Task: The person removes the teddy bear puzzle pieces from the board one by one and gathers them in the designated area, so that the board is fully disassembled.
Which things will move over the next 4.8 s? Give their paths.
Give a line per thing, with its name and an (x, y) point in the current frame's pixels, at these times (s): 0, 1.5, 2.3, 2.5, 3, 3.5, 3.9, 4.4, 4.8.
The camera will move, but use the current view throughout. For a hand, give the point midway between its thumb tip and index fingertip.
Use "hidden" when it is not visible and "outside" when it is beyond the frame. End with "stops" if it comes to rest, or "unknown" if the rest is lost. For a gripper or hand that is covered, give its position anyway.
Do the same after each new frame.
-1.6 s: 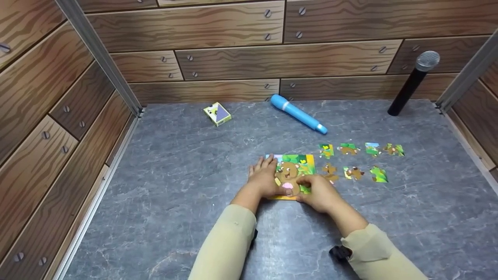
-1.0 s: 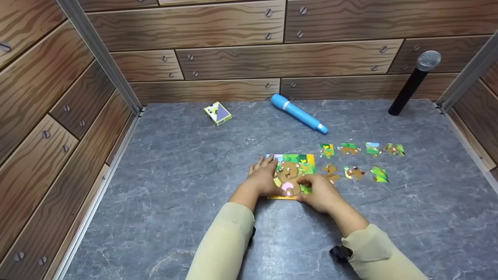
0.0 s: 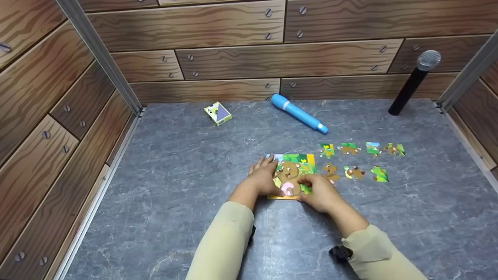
pink and brown puzzle piece: (293, 188) (293, 188) (294, 187) (294, 187) (310, 177) (343, 170) (378, 164) (401, 165) (410, 170)
right hand: (303, 191) (303, 190) (305, 189) (307, 187) (323, 177) (355, 172) (386, 167) (408, 168) (419, 173)

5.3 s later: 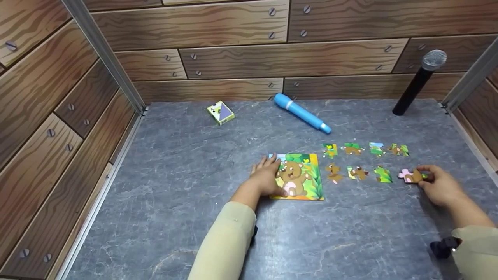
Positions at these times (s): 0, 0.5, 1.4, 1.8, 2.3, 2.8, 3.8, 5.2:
right hand: (423, 178) (421, 178) (417, 177) (396, 168) (355, 166) (322, 171) (292, 192) (292, 192)

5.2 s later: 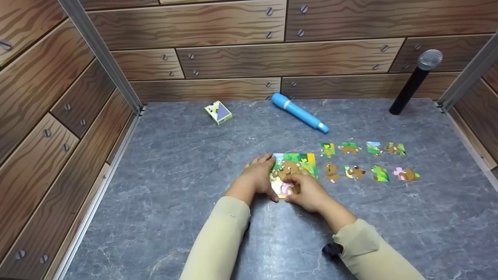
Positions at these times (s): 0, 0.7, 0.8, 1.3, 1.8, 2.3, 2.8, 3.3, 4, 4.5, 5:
yellow and green corner puzzle piece: (279, 187) (279, 186) (278, 186) (278, 185) (279, 184) (280, 184) (294, 179) (314, 183) (334, 191) (336, 195) (337, 197)
right hand: (290, 191) (291, 191) (291, 191) (293, 189) (291, 189) (294, 187) (306, 183) (326, 186) (346, 195) (347, 199) (346, 200)

